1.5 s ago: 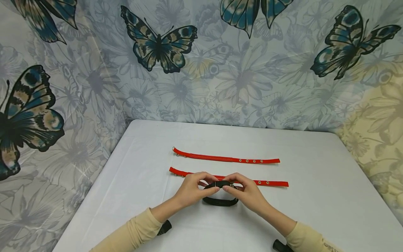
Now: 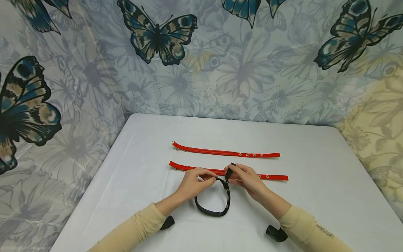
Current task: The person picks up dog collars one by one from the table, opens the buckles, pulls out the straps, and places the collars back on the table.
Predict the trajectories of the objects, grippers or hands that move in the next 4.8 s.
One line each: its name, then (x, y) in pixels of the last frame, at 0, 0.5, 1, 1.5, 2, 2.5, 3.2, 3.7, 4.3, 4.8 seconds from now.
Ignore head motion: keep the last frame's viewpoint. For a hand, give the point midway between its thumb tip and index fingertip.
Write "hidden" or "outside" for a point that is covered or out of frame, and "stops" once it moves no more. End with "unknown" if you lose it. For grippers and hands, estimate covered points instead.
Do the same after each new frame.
left hand: (222, 179) (221, 178) (226, 179) (228, 182) (227, 181) (229, 176) (222, 174) (220, 174) stops
right hand: (233, 169) (233, 166) (231, 166) (230, 167) (231, 167) (235, 164) (230, 190) (229, 183) stops

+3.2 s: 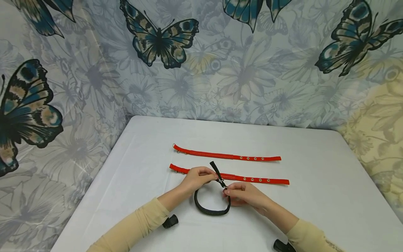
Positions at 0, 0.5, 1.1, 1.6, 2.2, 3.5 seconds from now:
black dog collar: (213, 196) (213, 196) (215, 196) (216, 197) (218, 197) (221, 198)
right hand: (230, 194) (229, 187) (231, 185) (229, 184) (229, 182) (231, 181)

